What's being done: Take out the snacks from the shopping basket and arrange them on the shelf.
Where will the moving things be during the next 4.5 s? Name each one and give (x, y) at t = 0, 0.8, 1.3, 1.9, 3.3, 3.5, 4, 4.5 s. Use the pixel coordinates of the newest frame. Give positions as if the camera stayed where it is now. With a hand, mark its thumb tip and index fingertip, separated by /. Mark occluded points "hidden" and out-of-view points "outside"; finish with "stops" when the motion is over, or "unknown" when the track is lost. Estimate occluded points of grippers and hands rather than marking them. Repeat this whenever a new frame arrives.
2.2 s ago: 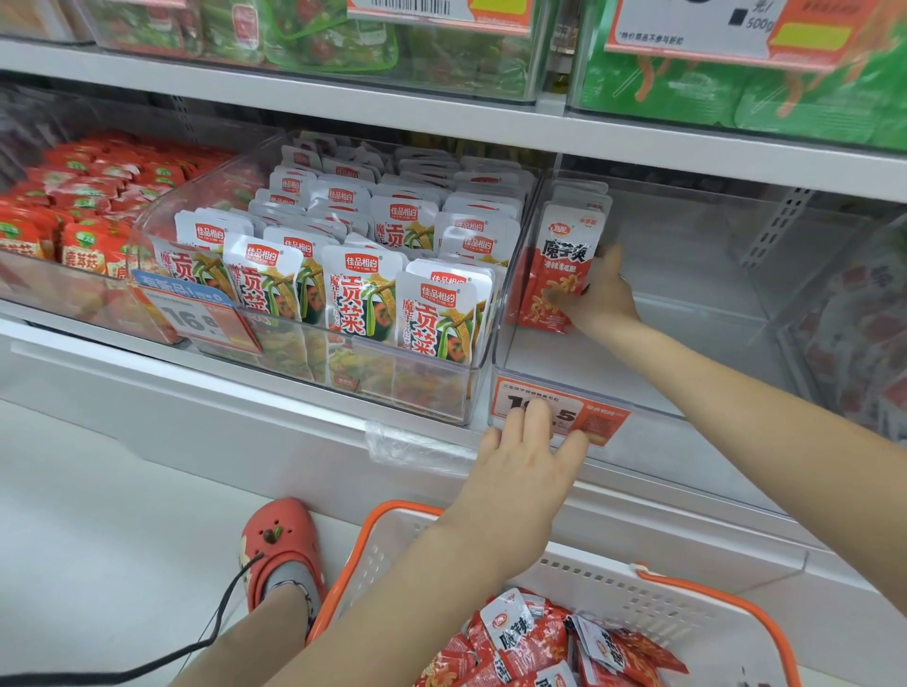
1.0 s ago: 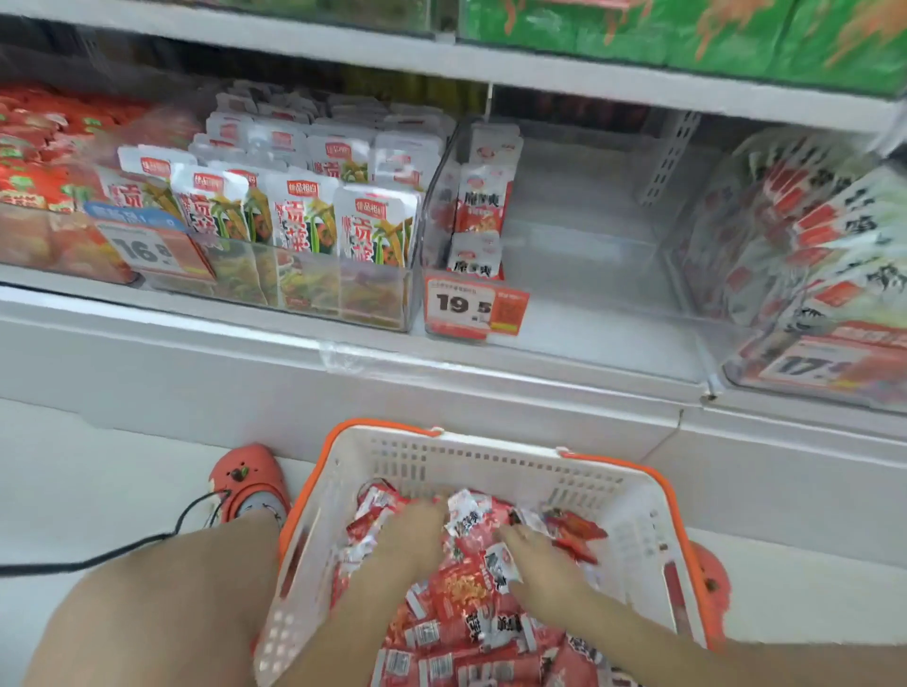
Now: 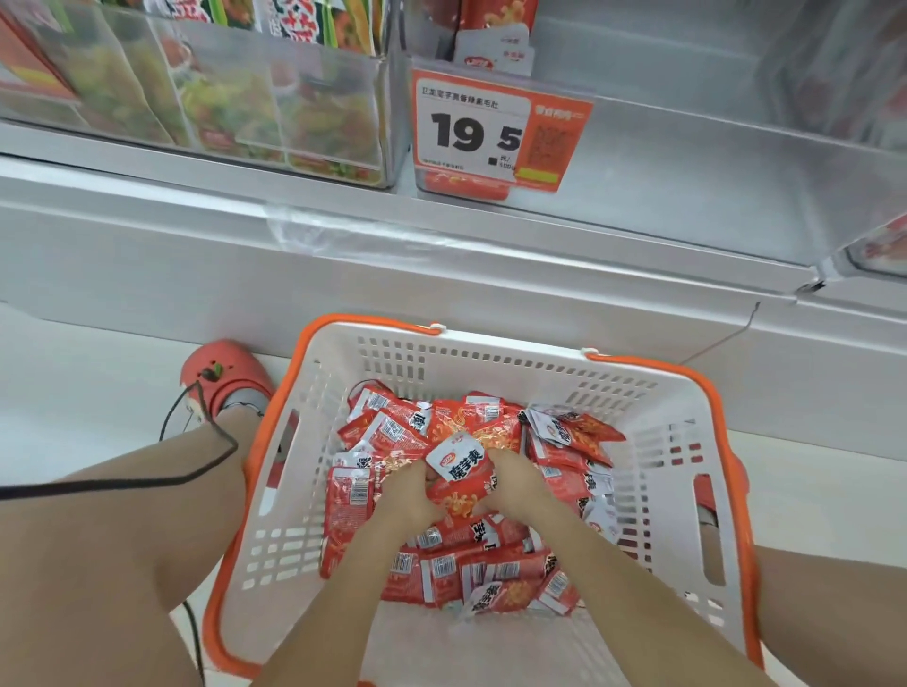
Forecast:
red and white snack packet bunch: (458, 482) (507, 399) (519, 310) (532, 212) (520, 183) (521, 187) (557, 238) (594, 226)
left hand: (445, 507)/(434, 470) (482, 421)/(486, 409) (464, 299)/(456, 287) (492, 192)/(525, 193) (463, 254)/(485, 247) (475, 244)/(508, 246) (605, 327)/(574, 304) (540, 343)/(500, 192)
right hand: (470, 511)/(481, 457) (520, 424)/(511, 387) (565, 332)/(563, 261) (557, 262)/(568, 229) (836, 39)/(644, 160) (890, 17)/(627, 162) (549, 236)/(572, 213) (530, 247)/(537, 214)

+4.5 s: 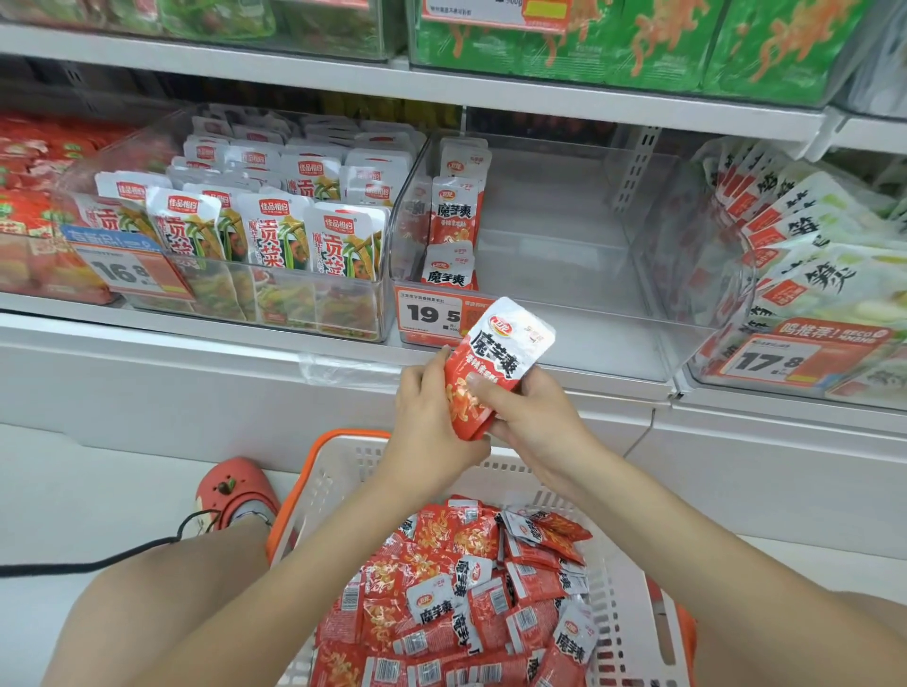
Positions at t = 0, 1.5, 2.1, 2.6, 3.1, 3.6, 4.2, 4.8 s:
red and white snack packet bunch: (490, 368) (444, 272) (456, 226) (457, 240) (460, 217) stops
left hand: (481, 439)/(450, 345) (425, 355)/(424, 316) stops
right hand: (464, 379)/(467, 360) (427, 297)/(443, 290) (435, 222)/(452, 201) (430, 246)/(475, 230) (434, 224)/(470, 198) (429, 246)/(466, 200) (433, 233)/(474, 211) (431, 238)/(480, 194)

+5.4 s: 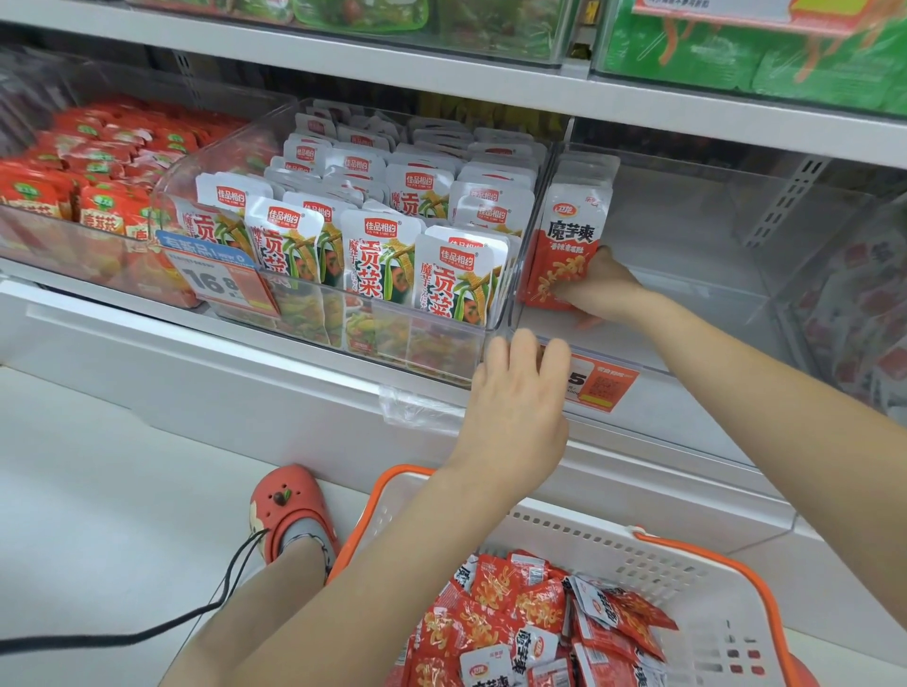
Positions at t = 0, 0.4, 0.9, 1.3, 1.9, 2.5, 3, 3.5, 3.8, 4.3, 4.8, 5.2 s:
red and white snack packet bunch: hidden (502, 670) (502, 670) (490, 677) (486, 681) (483, 677) (546, 562) (629, 528) (645, 497) (636, 509) (601, 552) (594, 520)
left hand: (524, 412)/(542, 375) (525, 414)/(541, 381) (470, 621)/(490, 590) outside/(469, 625) outside/(456, 609) outside/(462, 660) (550, 593)/(557, 574) (614, 487)/(632, 495) (606, 482)/(616, 463) (607, 488)/(595, 448) (594, 522)/(622, 518) (577, 466)/(607, 459)
right hand: (546, 284)/(580, 261) (605, 271)/(644, 223) (573, 634)/(564, 601) outside/(517, 601) (497, 681)/(489, 639) outside/(494, 653) (566, 553)/(552, 520) (640, 507)/(650, 464) (664, 488)/(662, 465) (681, 472)/(660, 465) (637, 523)/(614, 498) (649, 486)/(661, 419)

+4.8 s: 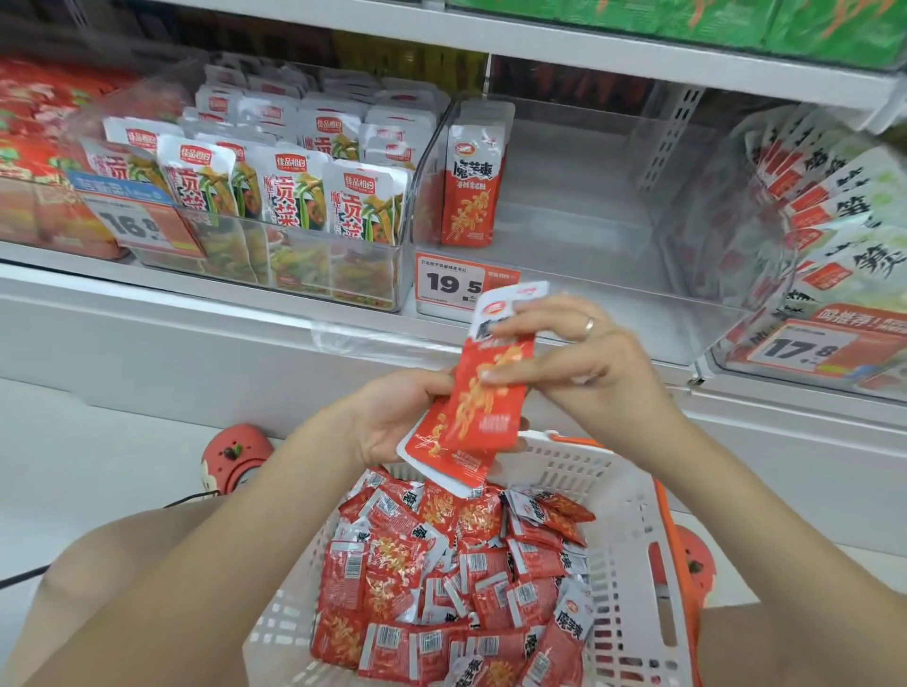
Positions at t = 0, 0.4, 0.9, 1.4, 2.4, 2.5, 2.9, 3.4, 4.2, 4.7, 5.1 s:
red and white snack packet bunch: (475, 390) (475, 374) (496, 386) (495, 387) (543, 359) (569, 340) (534, 359) (543, 395) (539, 391) (538, 322) (531, 179)
left hand: (482, 386)/(511, 389) (469, 346)/(492, 338) (449, 320)/(490, 345) (433, 310)/(472, 319) (501, 374)/(519, 385) (482, 344)/(503, 342) (556, 380)/(571, 372) (571, 468)/(577, 431) (563, 479)/(575, 446) (539, 419)/(544, 373) (438, 328)/(452, 294)
right hand: (503, 368)/(484, 349) (526, 357)/(531, 301) (506, 372)/(503, 362) (504, 384)/(501, 379) (548, 331)/(553, 298) (578, 308)/(586, 272) (512, 348)/(531, 290) (492, 363)/(526, 302) (500, 347)/(530, 312) (529, 325)/(545, 285) (516, 181)/(544, 156)

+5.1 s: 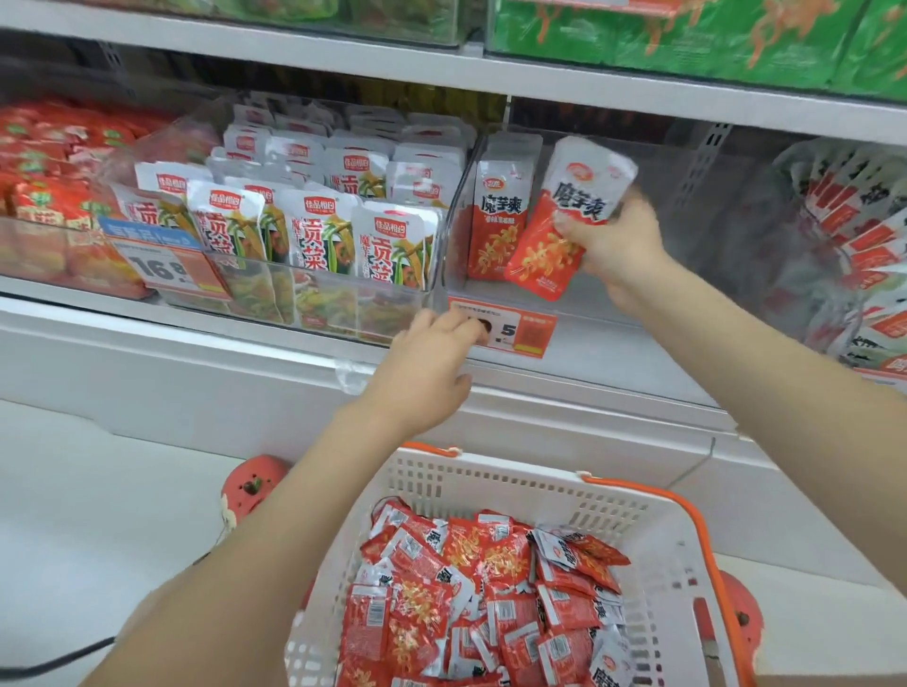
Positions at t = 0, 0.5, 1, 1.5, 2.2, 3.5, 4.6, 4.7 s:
red and white snack packet bunch: (567, 218) (498, 225) stops
red and white snack packet bunch: hidden hidden hidden (485, 553) (485, 553) (484, 572) (494, 414) (504, 422)
left hand: (469, 372)/(483, 336) (461, 367)/(486, 341) (455, 365)/(491, 331) (459, 364)/(494, 326) (466, 516)/(484, 495) (471, 553)/(467, 582) (507, 405)/(513, 390) (513, 411)/(514, 391)
right hand: (550, 220)/(579, 194) (488, 227)/(524, 197) (484, 249)/(526, 214) (477, 259)/(525, 221) (534, 544)/(535, 519) (506, 534)/(504, 537) (526, 453)/(530, 379) (514, 461)/(550, 361)

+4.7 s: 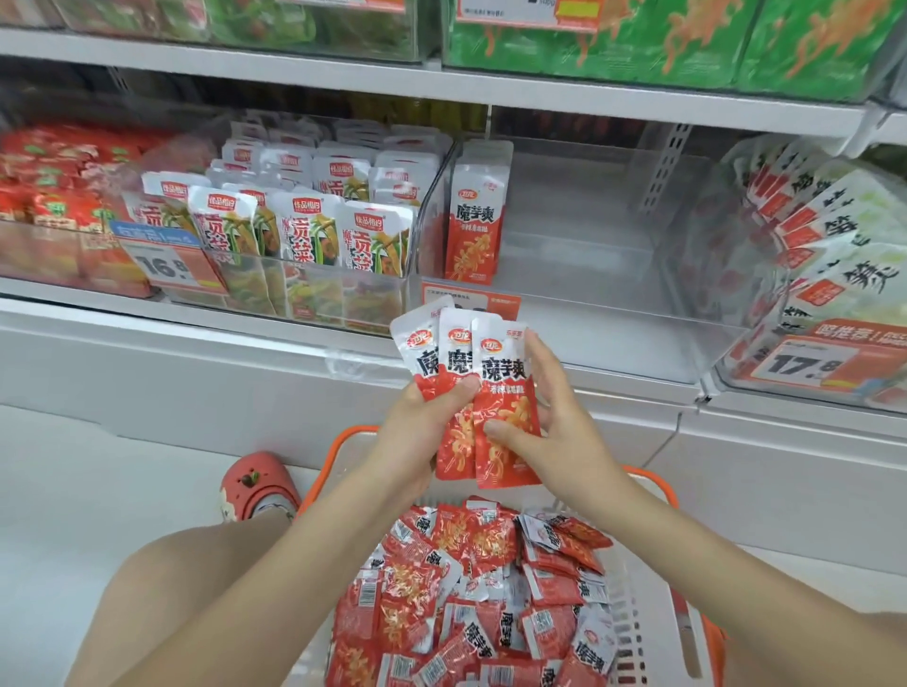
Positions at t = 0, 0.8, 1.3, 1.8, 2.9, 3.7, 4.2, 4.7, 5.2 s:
red and white snack packet bunch: (473, 392) (504, 405) (522, 443) (550, 432) (541, 405) (558, 313) (473, 231) stops
left hand: (479, 379)/(481, 363) (539, 432)/(546, 425) (561, 486)/(554, 471) (576, 518)/(565, 468) (563, 472)/(573, 458) (520, 403)/(506, 387) (451, 349)/(462, 316) stops
right hand: (480, 423)/(512, 335) (528, 371)/(561, 311) (513, 397)/(525, 385) (536, 353)/(567, 373) (547, 357)/(570, 321) (559, 314)/(567, 273) (467, 222)/(480, 192) (466, 253)/(500, 220) (458, 270)/(507, 213)

